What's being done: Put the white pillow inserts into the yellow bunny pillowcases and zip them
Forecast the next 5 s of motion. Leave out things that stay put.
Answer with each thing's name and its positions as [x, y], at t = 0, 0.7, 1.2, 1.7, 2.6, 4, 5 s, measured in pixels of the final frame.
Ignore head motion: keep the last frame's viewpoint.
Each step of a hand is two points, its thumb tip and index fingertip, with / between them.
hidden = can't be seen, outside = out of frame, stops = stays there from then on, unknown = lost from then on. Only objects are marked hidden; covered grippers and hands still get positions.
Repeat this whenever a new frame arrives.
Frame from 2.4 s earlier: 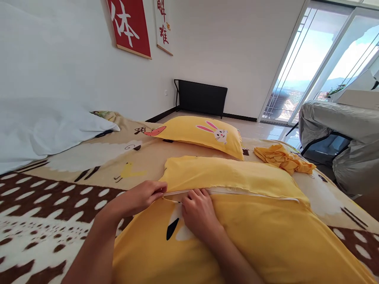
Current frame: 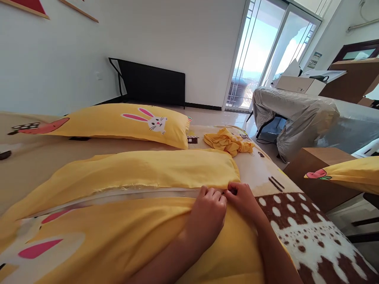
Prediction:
left hand: [224, 204]/[223, 207] [219, 195]/[219, 200] [221, 194]/[220, 200] [221, 195]/[220, 201] [220, 194]/[222, 196] [213, 190]/[212, 196] [191, 190]/[190, 202]
right hand: [227, 193]/[232, 199] [227, 191]/[234, 197] [227, 193]/[234, 198] [228, 194]/[235, 199] [230, 197]/[235, 200] [234, 196]/[231, 195] [222, 193]/[222, 196]

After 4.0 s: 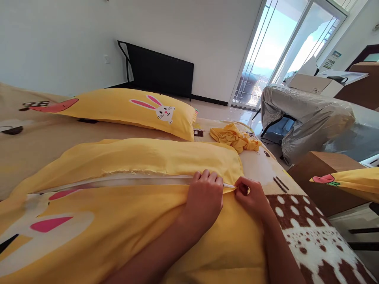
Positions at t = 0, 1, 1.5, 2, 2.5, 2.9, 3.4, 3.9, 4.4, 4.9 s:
yellow bunny pillow with zipper: [142, 205] [145, 206] [146, 207] [148, 207] [148, 213] [132, 220] [127, 219] [122, 218] [122, 219] [119, 219]
left hand: [219, 184]/[218, 189] [198, 181]/[196, 193] [198, 183]/[199, 190] [194, 182]/[193, 189] [147, 183]/[148, 190] [137, 190]/[140, 196] [134, 190]/[139, 197] [110, 194]/[117, 202] [85, 191]/[90, 201] [62, 197]/[53, 211]
right hand: [239, 192]/[236, 191] [227, 188]/[227, 191] [227, 189]/[227, 192] [227, 189]/[227, 192] [225, 189]/[224, 194] [205, 183]/[192, 178] [150, 191]/[146, 200] [139, 192]/[134, 197] [130, 191]/[130, 198] [129, 190]/[127, 197]

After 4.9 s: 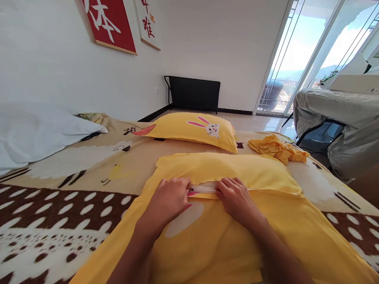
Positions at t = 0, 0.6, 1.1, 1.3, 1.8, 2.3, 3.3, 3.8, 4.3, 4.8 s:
left hand: [187, 190]/[185, 198] [165, 190]/[169, 198] [175, 191]/[174, 198] [175, 191]/[174, 199] [175, 189]/[172, 198] [159, 194]/[158, 197] [154, 193]/[149, 195] [155, 193]/[151, 193] [155, 189]/[159, 190] [183, 192]/[184, 196]
right hand: [219, 189]/[219, 194] [219, 190]/[220, 194] [201, 209]/[196, 204] [194, 215]/[189, 204] [196, 213]/[187, 200] stops

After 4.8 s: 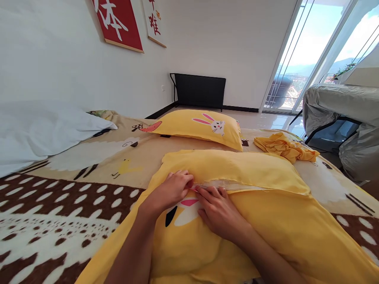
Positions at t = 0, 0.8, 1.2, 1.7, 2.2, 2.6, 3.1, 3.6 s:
left hand: [188, 187]/[188, 191] [185, 179]/[183, 184] [186, 179]/[184, 185] [203, 190]/[206, 185] [204, 180]/[204, 186] [203, 177]/[202, 184] [206, 175]/[203, 182] [213, 179]/[199, 188]
right hand: [202, 209]/[194, 195] [227, 186]/[223, 183] [227, 186]/[225, 188] [227, 187]/[227, 190] [227, 183]/[225, 187] [231, 186]/[229, 187] [250, 188]/[253, 191] [246, 183]/[253, 187]

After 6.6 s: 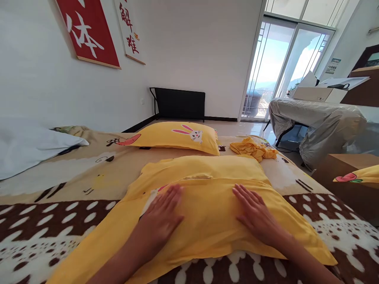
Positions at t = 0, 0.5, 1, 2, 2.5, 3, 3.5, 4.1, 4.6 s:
yellow bunny pillow with zipper: [200, 204] [204, 203] [202, 200] [201, 197] [202, 205] [202, 208] [204, 205] [202, 212] [201, 211]
left hand: [179, 215]/[182, 189] [177, 192]/[179, 177] [218, 255]/[223, 239] [167, 237]/[175, 231] [140, 258]/[153, 254] unknown
right hand: [244, 214]/[240, 193] [257, 195]/[253, 182] [244, 235]/[235, 213] [271, 231]/[261, 225] [286, 250]/[275, 247] [248, 265]/[235, 252] [236, 244]/[229, 245] [233, 259]/[237, 270] [225, 266]/[221, 265]

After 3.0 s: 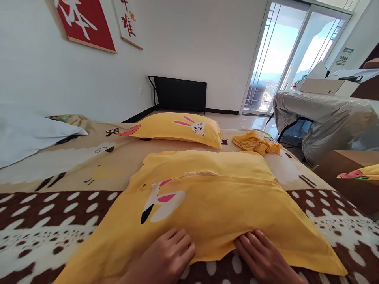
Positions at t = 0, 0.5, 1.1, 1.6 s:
right hand: [251, 257]/[237, 245] [239, 238]/[232, 238] [236, 252]/[239, 262] [227, 258]/[223, 257]

